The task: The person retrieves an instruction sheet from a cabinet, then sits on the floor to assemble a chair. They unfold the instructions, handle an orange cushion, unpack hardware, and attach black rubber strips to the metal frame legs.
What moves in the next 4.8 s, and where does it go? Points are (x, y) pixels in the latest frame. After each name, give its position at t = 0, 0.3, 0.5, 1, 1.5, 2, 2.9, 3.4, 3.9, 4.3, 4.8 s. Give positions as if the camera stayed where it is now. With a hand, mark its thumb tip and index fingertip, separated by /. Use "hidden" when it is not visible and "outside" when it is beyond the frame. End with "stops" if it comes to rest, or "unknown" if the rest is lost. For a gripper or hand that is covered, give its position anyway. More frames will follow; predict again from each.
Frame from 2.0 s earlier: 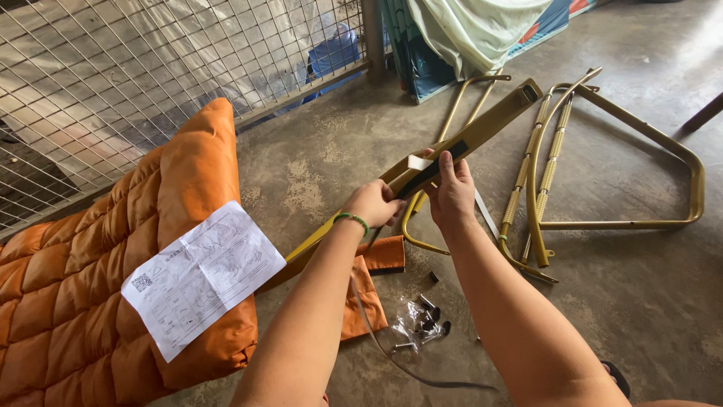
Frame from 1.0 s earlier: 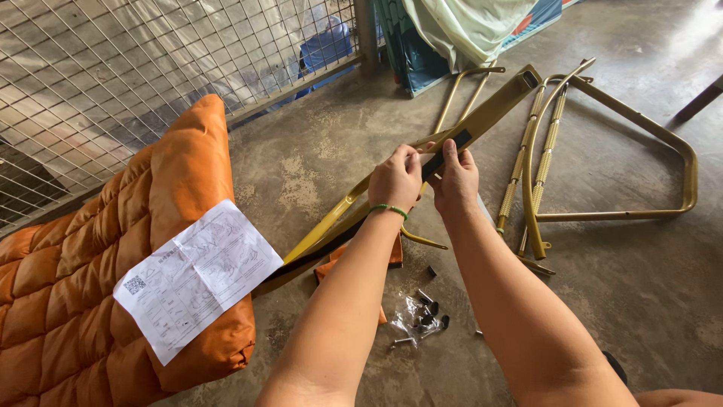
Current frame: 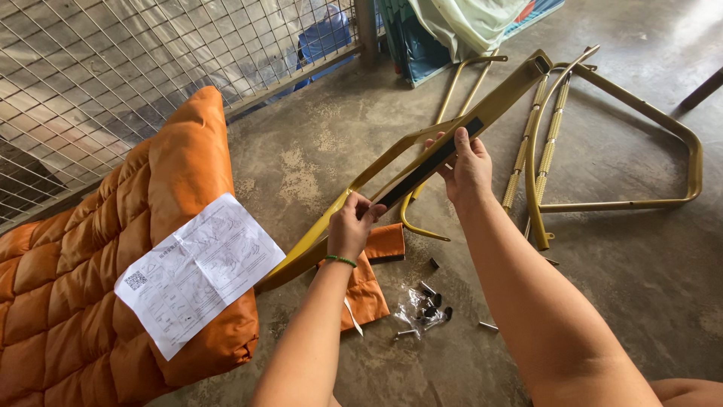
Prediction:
gold metal chair leg frame: (401, 177) (401, 178) (402, 179) (408, 170) (435, 160) (439, 161) (438, 161) (448, 164) (432, 165) (421, 169) (417, 168)
black adhesive rubber strip: (381, 205) (378, 206) (379, 208) (388, 200) (419, 193) (423, 192) (421, 190) (453, 178) (443, 165) (435, 161) (430, 158)
left hand: (383, 205)/(371, 210) (380, 211)/(365, 212) (375, 216)/(354, 204) (383, 211)/(372, 210) (414, 165)/(412, 171) (389, 209)/(382, 217) (400, 203)/(395, 201) (412, 182)/(422, 189) (415, 217)/(403, 207) (401, 245)/(395, 234) (417, 197)/(407, 194)
right hand: (461, 130)/(453, 133) (461, 129)/(452, 131) (463, 129)/(454, 133) (445, 142)/(450, 136) (479, 139)/(454, 132) (487, 128)/(461, 130) (460, 133)/(463, 127) (473, 142)/(460, 145) (461, 120)/(447, 126) (452, 111)/(437, 119) (442, 112)/(432, 115)

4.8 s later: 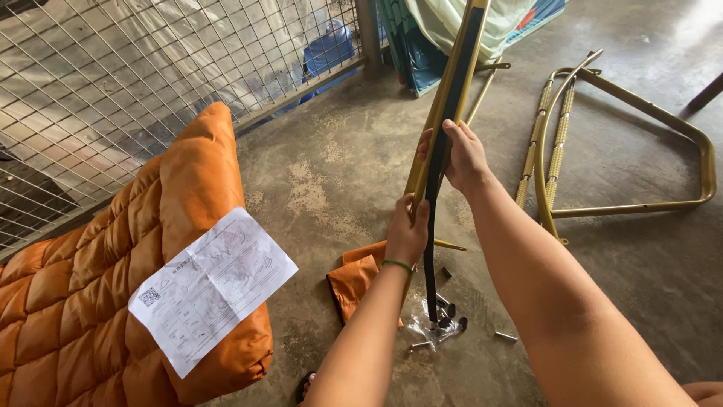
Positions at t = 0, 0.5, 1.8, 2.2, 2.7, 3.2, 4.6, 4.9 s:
gold metal chair leg frame: (424, 175) (426, 172) (422, 157) (422, 159) (409, 162) (410, 161) (408, 206) (398, 206)
black adhesive rubber strip: (436, 165) (440, 159) (433, 173) (433, 180) (420, 184) (420, 185) (409, 197) (405, 192)
left hand: (425, 203)/(415, 201) (444, 195)/(428, 208) (417, 175)/(436, 179) (416, 176)/(434, 180) (403, 178)/(420, 179) (406, 160)/(428, 176) (383, 150)/(399, 159) (375, 148)/(393, 158)
right hand: (447, 120)/(437, 123) (441, 112)/(438, 116) (444, 199)/(443, 207) (443, 199)/(442, 209) (430, 199)/(434, 207) (430, 201)/(435, 210) (416, 198)/(424, 195) (416, 230)/(399, 208)

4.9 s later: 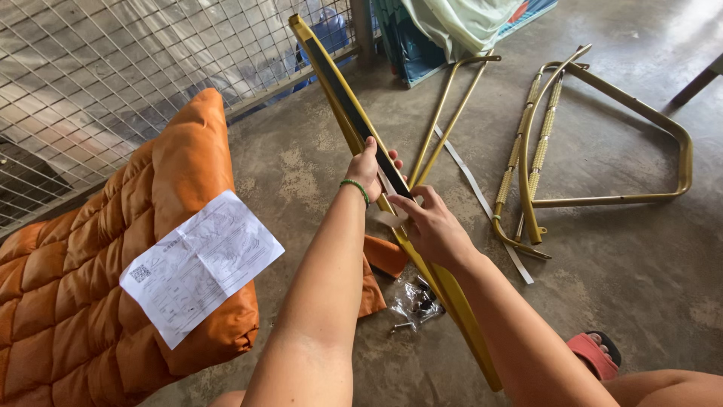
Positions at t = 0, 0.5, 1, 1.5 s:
black adhesive rubber strip: (396, 184) (389, 184) (376, 190) (375, 182)
left hand: (368, 139)/(386, 150) (367, 135)/(384, 147) (343, 121)/(368, 144) (346, 119)/(374, 138)
right hand: (405, 222)/(389, 201) (399, 236)/(397, 229) (393, 286)/(394, 280) (413, 257)/(405, 252)

